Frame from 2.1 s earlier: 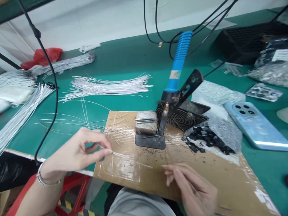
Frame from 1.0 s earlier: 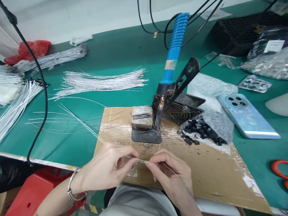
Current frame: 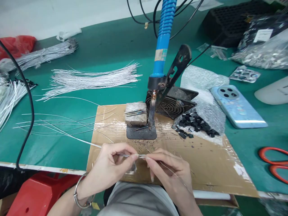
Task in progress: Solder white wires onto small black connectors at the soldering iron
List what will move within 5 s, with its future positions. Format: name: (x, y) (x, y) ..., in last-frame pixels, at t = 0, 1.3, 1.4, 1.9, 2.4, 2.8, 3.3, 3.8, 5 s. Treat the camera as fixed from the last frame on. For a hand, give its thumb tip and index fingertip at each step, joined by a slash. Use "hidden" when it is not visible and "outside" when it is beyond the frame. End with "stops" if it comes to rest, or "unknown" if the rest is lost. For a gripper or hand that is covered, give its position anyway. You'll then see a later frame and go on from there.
small bunch of white wires: (92, 145) (91, 151) (92, 151) (91, 151) (91, 150) (91, 151) (92, 154) stops
thin silver solder wire: (170, 170) (169, 165) (169, 165) (169, 164) (171, 163) (170, 163) (170, 165) stops
right hand: (147, 158)/(142, 160) (148, 159)/(145, 155) (148, 158)/(144, 156) (149, 158)/(145, 157) (150, 159)/(146, 159) (151, 156)/(147, 158) (150, 155)/(148, 158) (157, 156)/(147, 152) (151, 159)/(148, 158)

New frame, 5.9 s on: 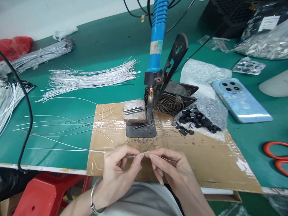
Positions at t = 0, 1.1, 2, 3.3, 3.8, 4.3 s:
small bunch of white wires: (90, 151) (90, 158) (81, 136) hidden hidden hidden
small bunch of white wires: hidden hidden hidden hidden (90, 78) (78, 128)
thin silver solder wire: (173, 162) (170, 164) (206, 158) hidden hidden hidden
left hand: (139, 154)/(140, 162) (140, 154)/(141, 160) (128, 144)/(129, 147) (106, 78)/(107, 79) (101, 72)/(100, 75) (93, 135)/(89, 139)
right hand: (152, 156)/(148, 157) (150, 155)/(146, 157) (219, 150)/(195, 145) (200, 149)/(186, 149) (195, 151)/(186, 150) (175, 153)/(170, 154)

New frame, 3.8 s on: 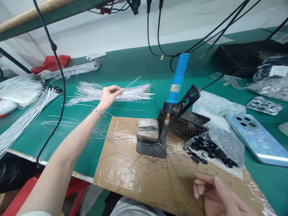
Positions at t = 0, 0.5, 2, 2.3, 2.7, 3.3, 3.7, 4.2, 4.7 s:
small bunch of white wires: (115, 93) (106, 134) (114, 157) (114, 157) (110, 153) (112, 150) (106, 149) stops
thin silver solder wire: hidden hidden (184, 202) (184, 205) (180, 199) (180, 193) (205, 189) (183, 186) (182, 184)
left hand: (124, 90)/(123, 92) (117, 141)/(112, 145) (125, 163)/(121, 169) (124, 162)/(120, 168) (133, 169)/(134, 165) (154, 177)/(149, 185) (148, 165)/(144, 172) (150, 166)/(146, 172) (151, 168)/(149, 175)
right hand: (210, 180)/(200, 178) (189, 177)/(182, 178) (158, 198)/(156, 185) (158, 186)/(160, 193) (158, 182)/(159, 190) (159, 177)/(159, 192) (214, 177)/(184, 178) (161, 170)/(155, 166) (158, 170)/(155, 171)

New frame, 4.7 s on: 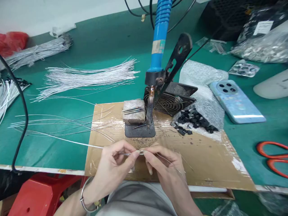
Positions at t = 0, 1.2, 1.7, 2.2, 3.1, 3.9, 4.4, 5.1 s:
small bunch of white wires: (88, 145) (87, 145) (87, 146) (87, 148) (86, 149) (87, 149) (87, 150) (87, 156)
thin silver solder wire: (168, 161) (169, 160) (168, 159) (169, 160) (173, 162) (175, 165) (176, 166) (172, 164)
left hand: (138, 152)/(136, 159) (139, 153)/(138, 160) (138, 154)/(139, 162) (140, 152)/(139, 160) (143, 153)/(139, 163) (144, 152)/(138, 161) (143, 152)/(139, 161) (139, 153)/(139, 160)
right hand: (145, 153)/(142, 154) (148, 153)/(144, 156) (149, 153)/(148, 159) (150, 152)/(147, 155) (149, 151)/(145, 152) (153, 152)/(145, 148) (153, 154)/(146, 148) (148, 155)/(146, 157)

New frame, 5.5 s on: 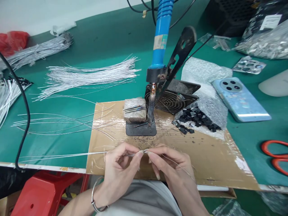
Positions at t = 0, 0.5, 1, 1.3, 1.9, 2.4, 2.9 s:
small bunch of white wires: (88, 154) (88, 151) (87, 152) (87, 153) (87, 155) (87, 148) (88, 141)
thin silver solder wire: (173, 162) (174, 159) (173, 160) (170, 160) (169, 162) (189, 159) (226, 160)
right hand: (149, 154)/(147, 155) (151, 155)/(150, 159) (152, 154)/(147, 157) (150, 153)/(147, 155) (150, 152)/(147, 154) (198, 146)/(169, 144) (192, 134)/(193, 131)

